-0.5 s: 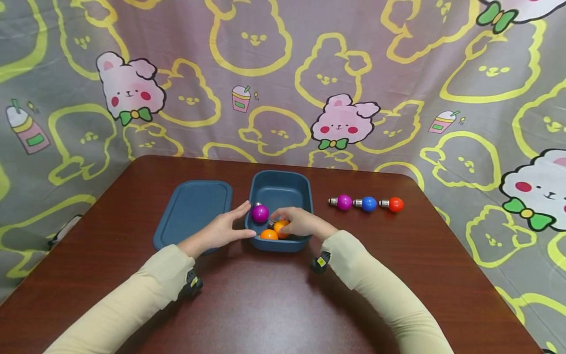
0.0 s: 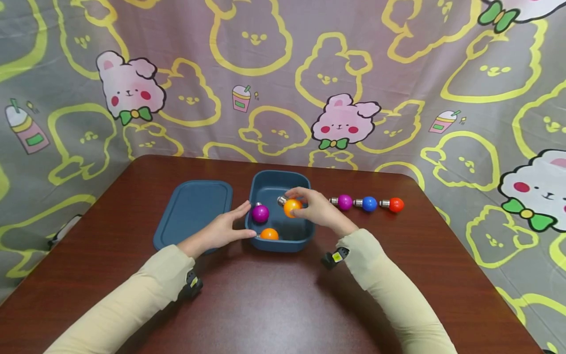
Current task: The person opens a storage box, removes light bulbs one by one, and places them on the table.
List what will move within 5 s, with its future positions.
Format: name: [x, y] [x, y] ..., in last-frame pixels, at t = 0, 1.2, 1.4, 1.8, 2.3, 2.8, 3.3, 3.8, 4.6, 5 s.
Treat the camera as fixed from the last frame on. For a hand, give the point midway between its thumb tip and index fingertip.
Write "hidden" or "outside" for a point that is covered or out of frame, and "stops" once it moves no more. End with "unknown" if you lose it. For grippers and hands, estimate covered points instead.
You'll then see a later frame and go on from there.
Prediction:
orange light bulb: [292, 207] [344, 221] stops
right hand: [287, 205] [342, 220] [342, 220] [342, 221] [341, 220] [340, 220] [340, 216] [327, 199] [275, 222] [265, 231]

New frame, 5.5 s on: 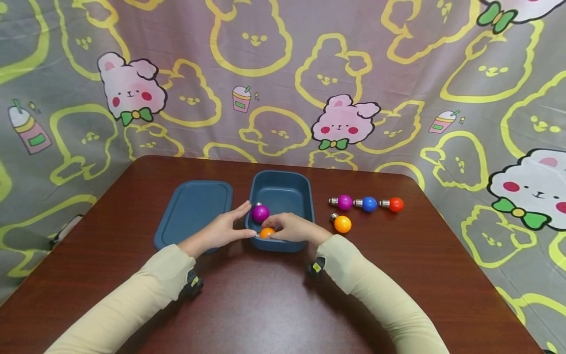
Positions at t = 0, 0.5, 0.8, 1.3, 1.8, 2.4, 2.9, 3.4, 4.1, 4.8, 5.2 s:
orange light bulb: [267, 234] [275, 226] [296, 212] [345, 201] [365, 214] [367, 223] [367, 222] [368, 221] [371, 219] stops
right hand: [264, 234] [272, 225] [293, 211] [343, 198] [364, 211] [365, 219] [365, 220] [365, 219] [368, 217] stops

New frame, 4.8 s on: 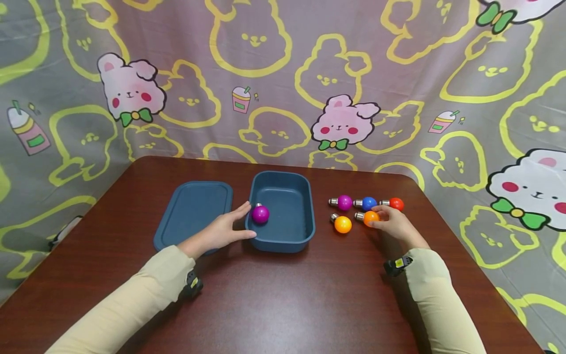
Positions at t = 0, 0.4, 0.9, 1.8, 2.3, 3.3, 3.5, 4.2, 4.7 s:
purple light bulb: [260, 214] [260, 214] [260, 214] [260, 214] [260, 214] [260, 214] [260, 214] [259, 222] [268, 223]
right hand: [370, 217] [372, 216] [374, 215] [381, 210] [361, 181] [269, 208] [260, 215] [256, 222] [266, 220]

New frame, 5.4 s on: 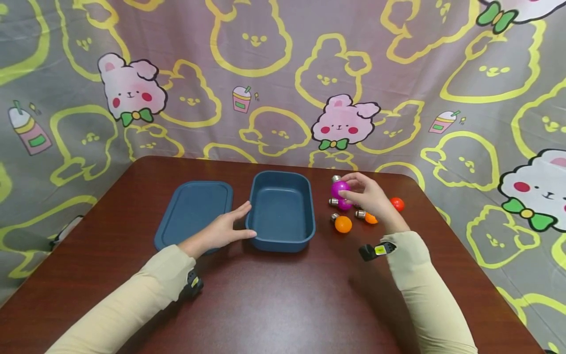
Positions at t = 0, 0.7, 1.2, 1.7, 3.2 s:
purple light bulb: [340, 189] [389, 204] [393, 216] [391, 222] [392, 222]
right hand: [340, 188] [390, 200] [394, 213] stops

